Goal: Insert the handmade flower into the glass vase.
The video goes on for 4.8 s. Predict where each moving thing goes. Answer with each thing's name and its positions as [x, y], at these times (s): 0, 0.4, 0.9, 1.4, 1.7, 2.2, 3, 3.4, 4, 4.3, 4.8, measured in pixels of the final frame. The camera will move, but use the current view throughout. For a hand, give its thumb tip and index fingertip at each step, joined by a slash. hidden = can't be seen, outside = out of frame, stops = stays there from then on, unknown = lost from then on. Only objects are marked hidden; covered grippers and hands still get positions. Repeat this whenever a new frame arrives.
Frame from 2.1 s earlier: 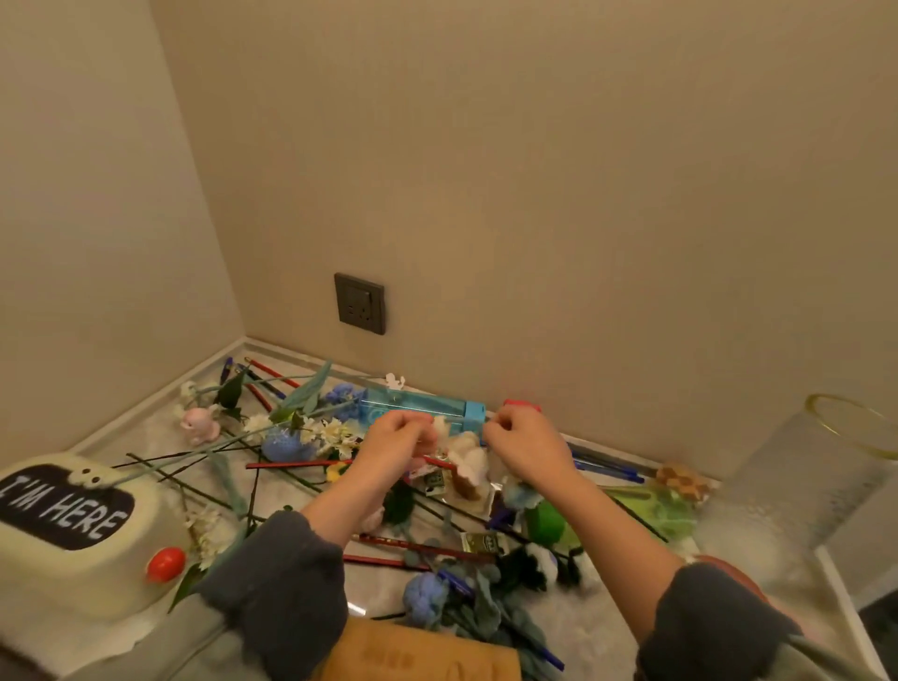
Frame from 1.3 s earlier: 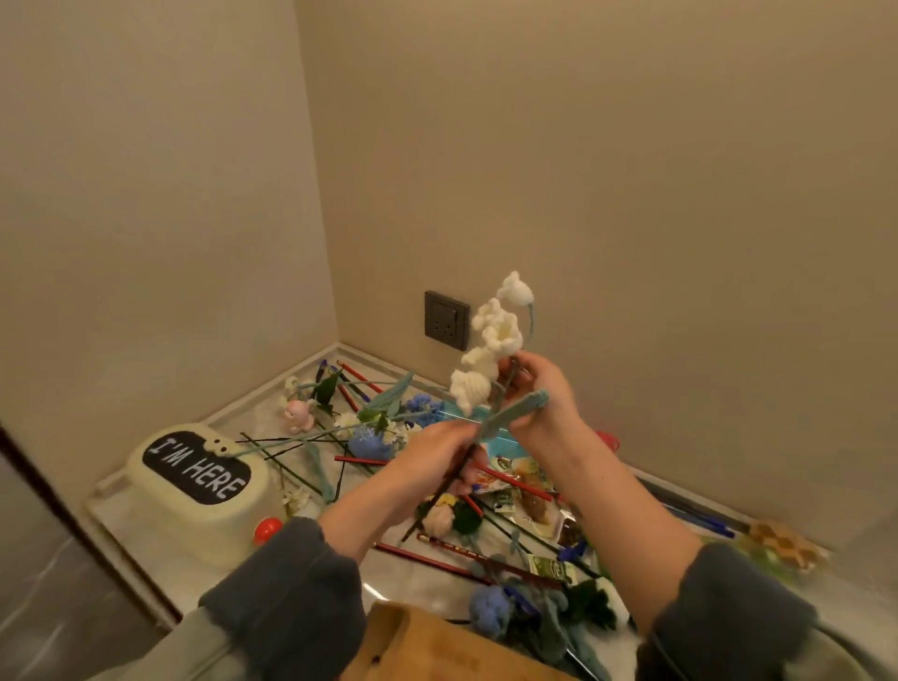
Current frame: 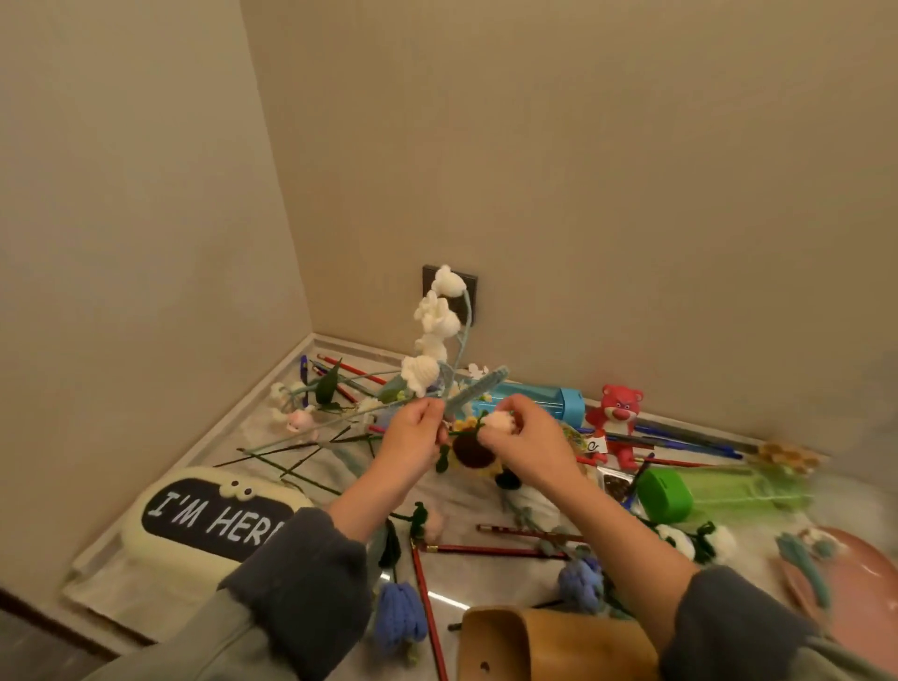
white crochet lily of the valley: [435, 337] [495, 283] [647, 281] outside outside outside outside outside outside outside outside
pink crochet rose: [498, 424] [593, 325] [767, 295] outside outside outside outside outside outside stops
left hand: [439, 397]/[453, 420] [486, 350]/[500, 373] [652, 365]/[665, 394] [873, 396]/[894, 422] outside outside outside outside outside outside [876, 427]/[829, 409]
right hand: [478, 432]/[489, 420] [561, 314]/[562, 334] [716, 387]/[693, 400] outside outside outside outside outside outside outside outside

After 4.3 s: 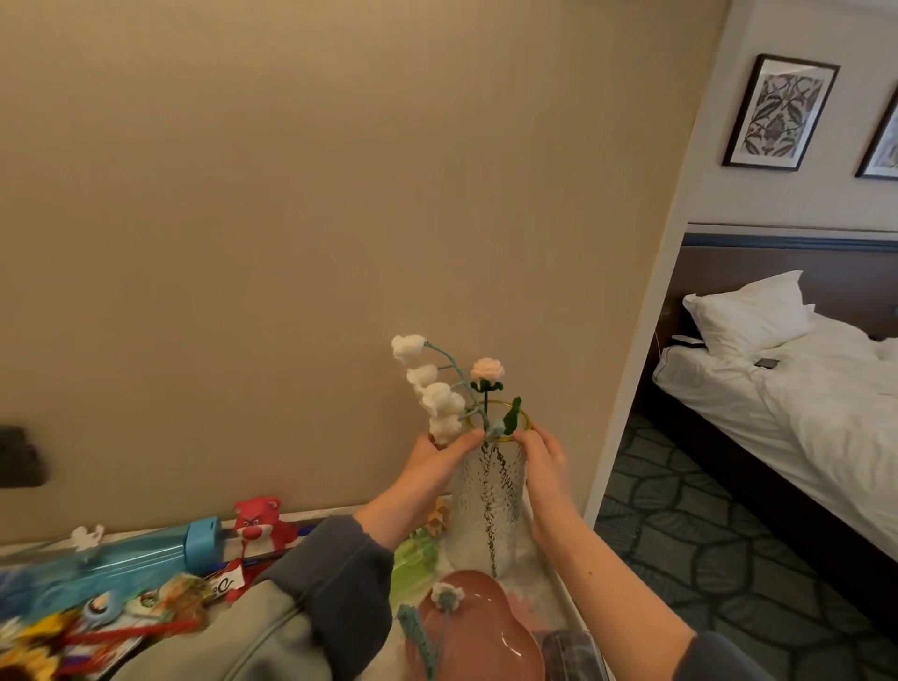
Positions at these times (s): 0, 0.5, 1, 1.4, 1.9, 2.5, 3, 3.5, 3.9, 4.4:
white crochet rose with blue center: outside outside outside outside outside outside [281, 519] [291, 548] [288, 512] [295, 404]
white crochet rose: [330, 659] [330, 659] [330, 659] [330, 659] [330, 659] [330, 659] [330, 659] [332, 663] [305, 605] [315, 431]
left hand: [486, 430]/[479, 427] [403, 481]/[391, 470] [125, 572]/[142, 550] [66, 680]/[86, 662] outside outside [227, 609]/[240, 635] [229, 611]/[250, 641] [220, 582]/[239, 607] [251, 505]/[275, 517]
right hand: [512, 432]/[521, 424] [459, 502]/[455, 501] [209, 557]/[194, 556] [116, 649]/[100, 653] outside/[235, 672] outside/[272, 673] [268, 553]/[290, 501] outside/[340, 623] [285, 627]/[304, 591] [294, 436]/[331, 410]

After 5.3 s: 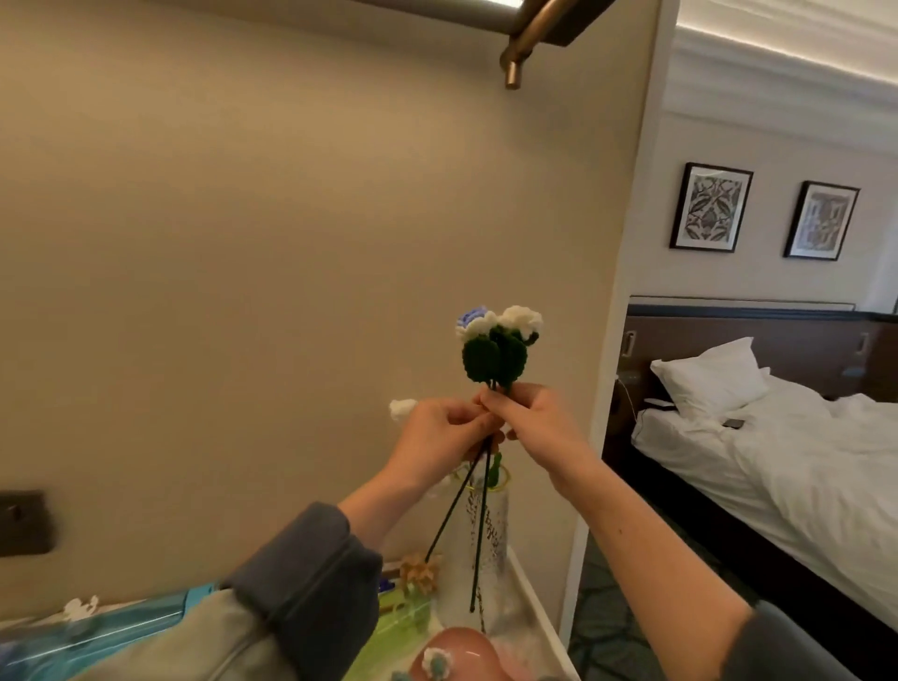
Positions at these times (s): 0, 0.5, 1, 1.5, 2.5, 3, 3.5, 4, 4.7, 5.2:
white crochet rose with blue center: [476, 326] [514, 213] [502, 255] [477, 310] [519, 424] stops
white crochet rose: [521, 323] [553, 204] [537, 251] [509, 307] [549, 438] [537, 459] stops
small crochet daisy: [436, 663] [436, 663] [436, 663] [436, 663] [436, 663] [436, 663] [439, 663] [427, 605] [498, 453] [543, 295]
left hand: [497, 411]/[502, 424] [522, 362]/[526, 350] [506, 387]/[513, 374] [500, 421]/[502, 413] [470, 446]/[483, 426] [418, 540]/[430, 525] outside outside [459, 551]/[472, 544] [497, 483]/[492, 450]
right hand: [484, 390]/[474, 399] [530, 273]/[516, 285] [510, 308]/[499, 319] [492, 359]/[485, 369] [503, 467]/[492, 461] [487, 546]/[486, 537] outside [426, 659]/[414, 655] [457, 527]/[454, 533] [522, 370]/[521, 387]

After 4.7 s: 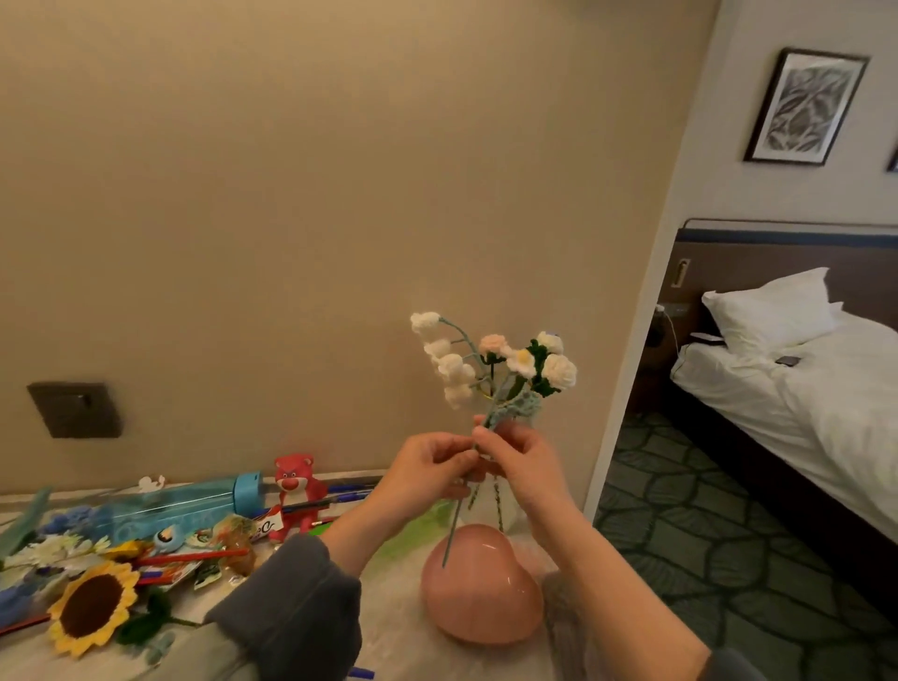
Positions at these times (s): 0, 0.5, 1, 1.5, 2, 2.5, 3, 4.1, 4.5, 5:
small crochet daisy: [521, 364] [581, 186] [547, 240] [536, 367] [556, 363] stops
left hand: [476, 454]/[490, 448] [519, 395]/[516, 364] [489, 360]/[503, 345] [491, 395]/[498, 376] [477, 421]/[483, 375] [327, 486]/[339, 474] [200, 625]/[207, 606] [0, 524]/[2, 530] outside outside
right hand: [475, 432]/[472, 438] [551, 274]/[549, 294] [527, 306]/[529, 325] [513, 392]/[518, 423] [502, 431]/[514, 429] [361, 508]/[355, 499] [231, 636]/[224, 630] [96, 556]/[79, 590] outside outside

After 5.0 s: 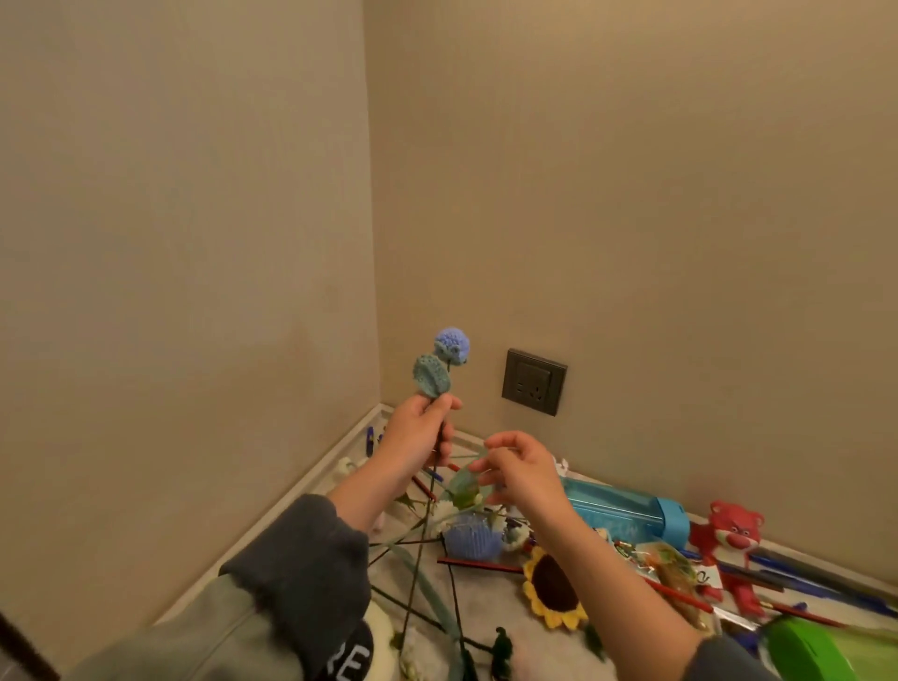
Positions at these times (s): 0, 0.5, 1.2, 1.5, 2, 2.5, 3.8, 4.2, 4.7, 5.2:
blue crochet rose: [452, 345] [394, 353] [366, 309] [410, 245] [732, 229] outside outside outside outside outside
white and peach crochet blossom sprig: [347, 469] [365, 418] [394, 341] [461, 267] outside hidden outside outside outside outside
left hand: [446, 398]/[459, 409] [386, 396]/[404, 397] [368, 363]/[387, 362] [419, 321]/[439, 314] [735, 336]/[766, 331] outside outside outside outside outside
right hand: [493, 455]/[483, 446] [426, 457]/[412, 442] [445, 382]/[437, 383] [505, 338]/[497, 331] [836, 370]/[813, 365] outside outside outside outside outside

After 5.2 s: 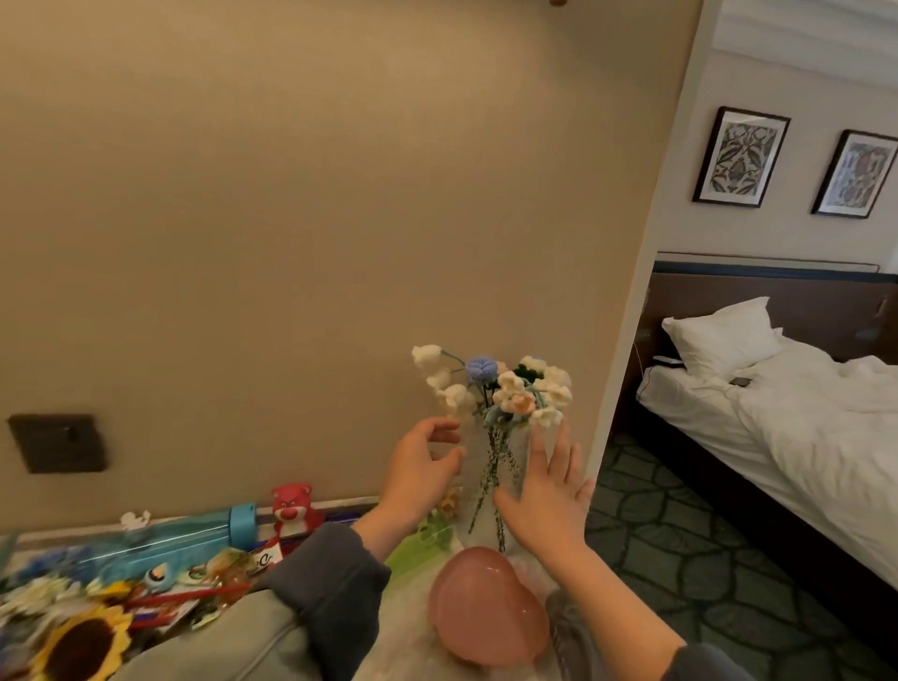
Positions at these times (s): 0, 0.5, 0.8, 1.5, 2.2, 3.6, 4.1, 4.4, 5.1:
crochet sunflower: [80, 649] [80, 649] [80, 649] [80, 649] [21, 591] outside [96, 382] [257, 366] [462, 198]
blue crochet forget-me-not sprig: [49, 566] [49, 566] [49, 566] [49, 566] hidden [62, 497] [211, 370] [367, 352] [607, 163]
left hand: [462, 447]/[460, 423] [343, 528]/[346, 513] [211, 578]/[223, 562] outside [86, 613]/[106, 599] outside [6, 468]/[14, 493] [201, 448]/[223, 465] [448, 288]/[469, 284]
right hand: [496, 481]/[536, 431] [360, 542]/[370, 521] [256, 589]/[253, 577] [178, 668]/[183, 649] [106, 606]/[92, 607] outside [44, 452]/[27, 473] [227, 424]/[213, 433] [510, 251]/[506, 258]

